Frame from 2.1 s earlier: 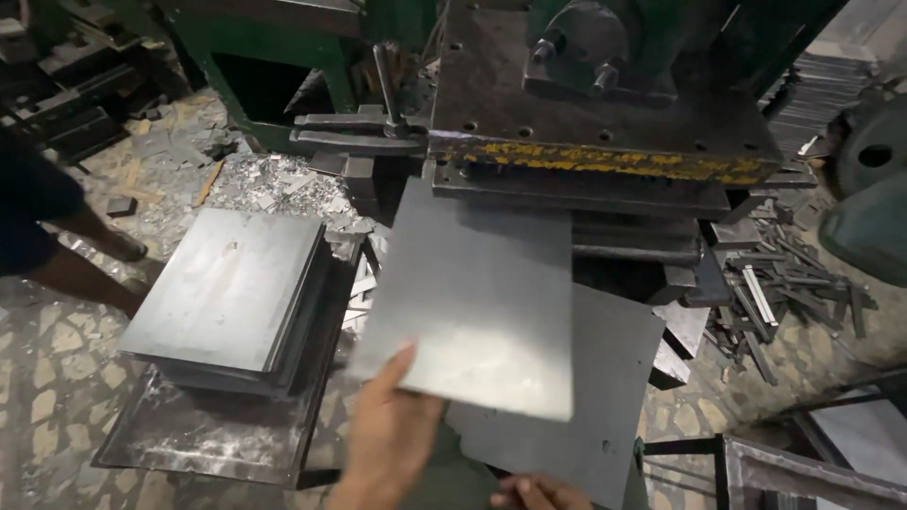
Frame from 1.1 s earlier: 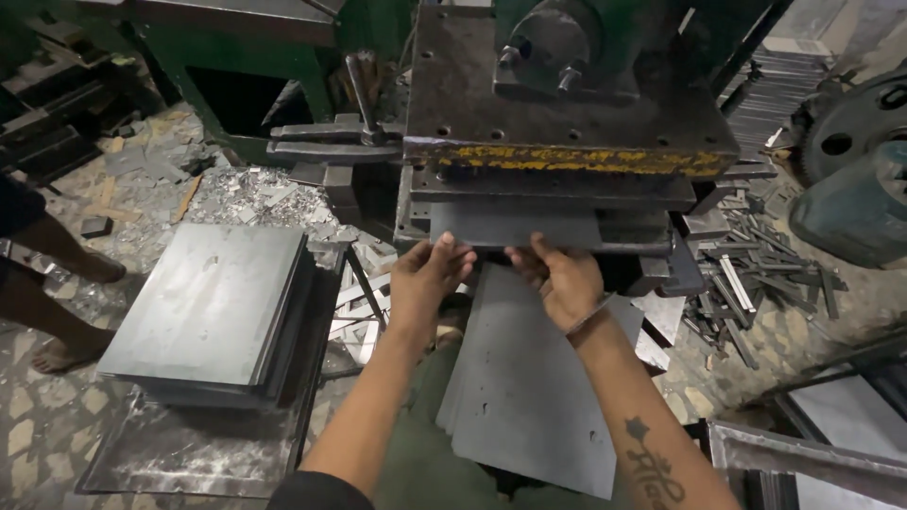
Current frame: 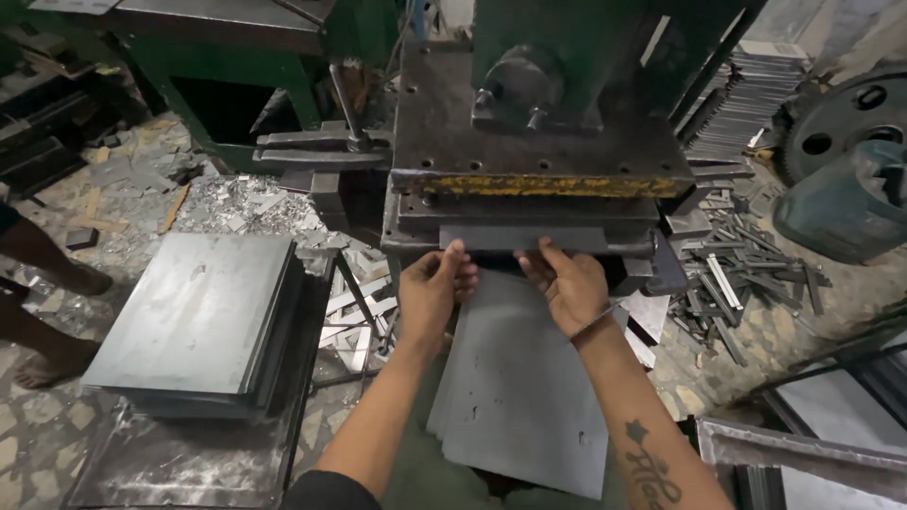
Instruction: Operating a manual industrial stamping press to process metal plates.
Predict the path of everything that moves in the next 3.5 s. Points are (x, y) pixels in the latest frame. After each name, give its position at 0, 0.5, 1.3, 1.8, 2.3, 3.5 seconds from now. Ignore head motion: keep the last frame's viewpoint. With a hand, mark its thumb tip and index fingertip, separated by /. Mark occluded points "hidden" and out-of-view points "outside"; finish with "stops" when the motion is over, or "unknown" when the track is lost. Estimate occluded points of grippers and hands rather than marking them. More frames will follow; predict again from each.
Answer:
grey metal plate: (522, 238) (507, 280) (521, 376) (530, 382) stops
grey metal plate: (194, 312) (194, 312) (194, 312) (213, 326) (182, 322) (495, 236)
left hand: (456, 245)/(466, 263) (406, 346)/(417, 345) (245, 362)/(201, 343) (295, 332)/(234, 325) (210, 339)/(201, 319) (416, 248)/(428, 255)
right hand: (540, 237)/(543, 249) (549, 338)/(524, 357) (552, 470)/(538, 485) (557, 459)/(552, 448) (551, 468)/(545, 471) (517, 242)/(509, 252)

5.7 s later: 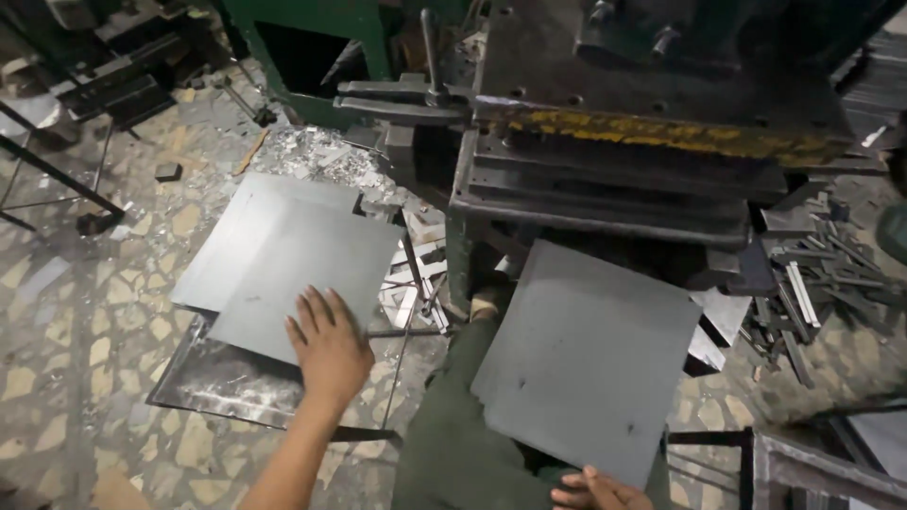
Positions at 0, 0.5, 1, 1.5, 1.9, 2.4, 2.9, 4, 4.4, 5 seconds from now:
grey metal plate: (306, 283) (371, 305) (599, 225) (599, 200) (610, 201) (613, 205) (614, 208) (622, 372) stops
grey metal plate: (224, 244) (224, 244) (224, 244) (224, 244) (224, 244) (224, 244) (291, 286) (624, 258) (601, 196) (620, 200)
left hand: (361, 335)/(323, 295) (296, 327)/(280, 315) (509, 230)/(514, 231) (500, 207)/(506, 212) (508, 209)/(519, 215) (318, 220)/(301, 225) (337, 346)/(317, 304) (504, 268)/(505, 265) (503, 206)/(505, 210) (518, 212)/(523, 216)

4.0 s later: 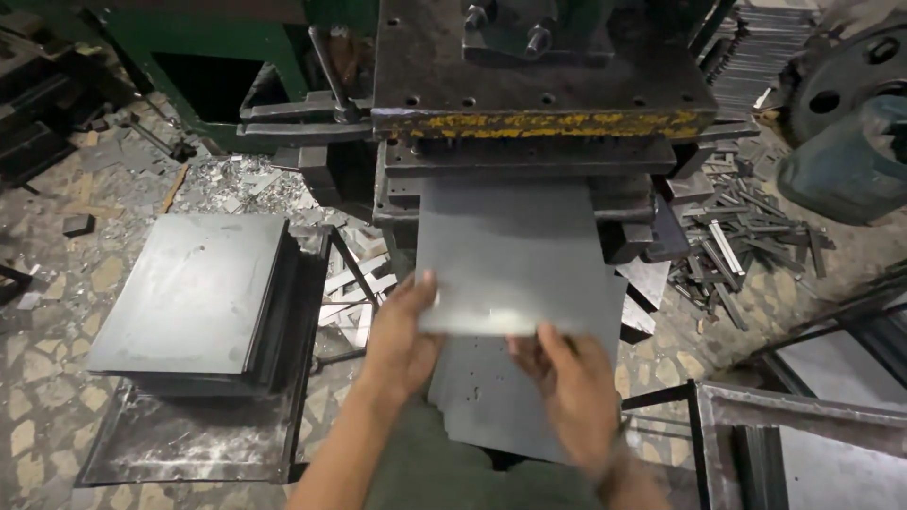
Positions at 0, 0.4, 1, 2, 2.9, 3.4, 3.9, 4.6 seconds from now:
grey metal plate: (510, 255) (497, 195) (515, 197) (515, 210) (523, 322) (526, 363) stops
grey metal plate: (191, 292) (191, 292) (191, 292) (183, 315) (186, 358) (187, 344) (172, 337) (487, 292)
grey metal plate: hidden hidden hidden hidden hidden (232, 300) (224, 310) (200, 337)
left hand: (425, 278)/(431, 274) (419, 216)/(424, 219) (435, 219)/(444, 222) (261, 369)/(214, 336) (116, 404)/(107, 429) (127, 411)/(141, 418) (53, 439)/(66, 438) (412, 376)/(418, 363)
right hand: (544, 331)/(521, 342) (523, 206)/(518, 215) (539, 206)/(544, 212) (554, 221)/(543, 225) unknown

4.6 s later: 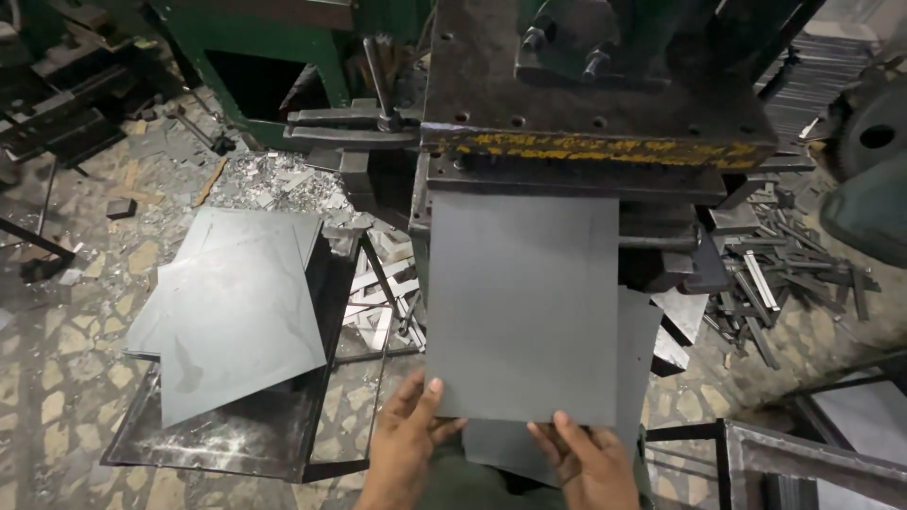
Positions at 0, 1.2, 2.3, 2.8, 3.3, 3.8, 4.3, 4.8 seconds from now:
grey metal plate: (522, 307) (554, 218) (567, 224) (581, 297) (547, 377) (594, 389) stops
grey metal plate: (238, 329) (238, 329) (238, 329) (238, 329) (133, 299) (482, 314) (553, 219) (549, 217)
left hand: (433, 384)/(439, 371) (474, 227)/(472, 233) (490, 224)/(503, 255) (388, 338)/(342, 292) (79, 379)/(87, 341) (374, 376)/(374, 338) (465, 232)/(470, 234) (459, 226)/(469, 231)
right hand: (567, 415)/(556, 412) (583, 231)/(591, 234) (599, 229)/(605, 233) (579, 392)/(578, 371) (563, 468)/(545, 489) (509, 457)/(497, 418) (561, 232)/(563, 238) (554, 223)/(555, 229)

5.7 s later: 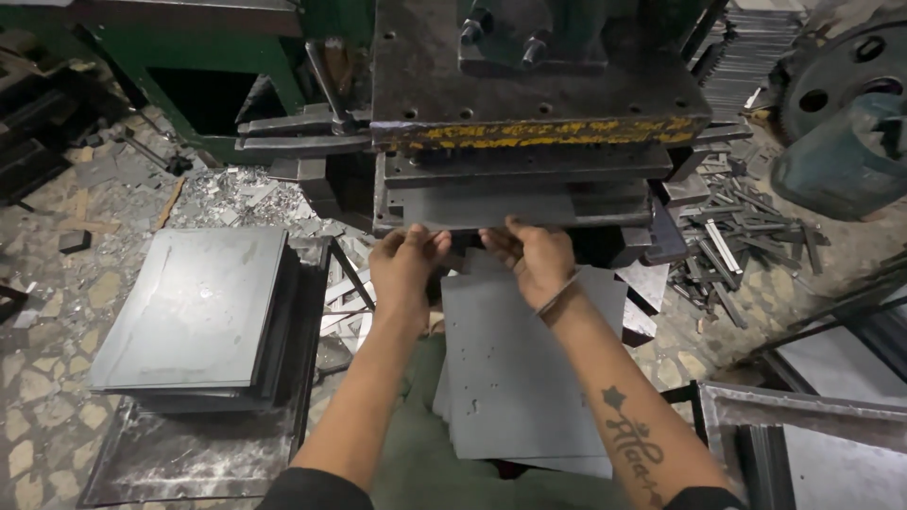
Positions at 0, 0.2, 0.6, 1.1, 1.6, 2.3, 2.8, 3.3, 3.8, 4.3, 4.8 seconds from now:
grey metal plate: (488, 207) (494, 207) (506, 208) (509, 209) (519, 212) (526, 374) stops
grey metal plate: (190, 306) (190, 306) (190, 306) (190, 306) (212, 351) (423, 345) (489, 236) (494, 222) (494, 205) (512, 208) (519, 209)
left hand: (412, 226)/(419, 230) (420, 227)/(426, 230) (434, 223)/(439, 231) (218, 280)/(181, 281) (289, 408)/(256, 357) (313, 408)/(332, 382) (401, 243)/(407, 259) (418, 257)/(425, 257) (411, 227)/(418, 228) (432, 239)/(438, 245) (255, 306)/(209, 287)
right hand: (508, 218)/(511, 224) (516, 214)/(515, 224) (527, 217)/(536, 222) (536, 217)/(528, 223) (548, 221)/(534, 227) (546, 469)/(537, 457) (495, 273)/(492, 288) (524, 244)/(529, 254) (514, 219)/(519, 224) (535, 219)/(544, 224) (547, 220)/(542, 227)

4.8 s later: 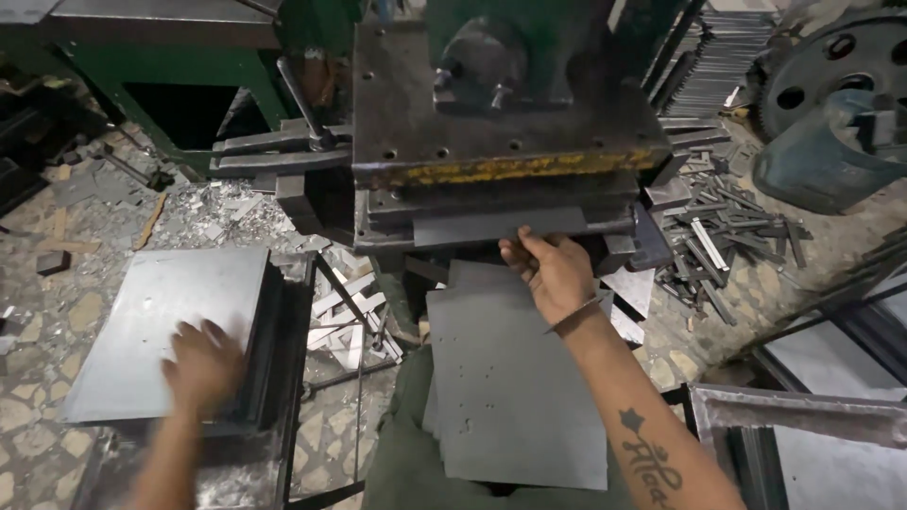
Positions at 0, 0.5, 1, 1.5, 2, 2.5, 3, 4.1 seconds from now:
grey metal plate: (499, 225) (505, 241) (522, 385) (517, 392) (517, 392) (517, 392) (517, 392) hidden
grey metal plate: (170, 333) (199, 384) (239, 392) (486, 276) (482, 224) (494, 226) (497, 226) (519, 380)
left hand: (241, 330)/(192, 313) (261, 424)/(240, 377) (118, 489)/(109, 485) (405, 285)/(422, 277) (399, 243)/(406, 247) (410, 246)/(423, 251) (190, 314)/(168, 319) unknown
right hand: (529, 233)/(525, 239) (530, 279)/(523, 267) (564, 482)/(552, 502) (527, 325)/(518, 332) (503, 227)/(504, 234) (516, 230)/(521, 236) (525, 231)/(518, 239) (563, 476)/(551, 487)

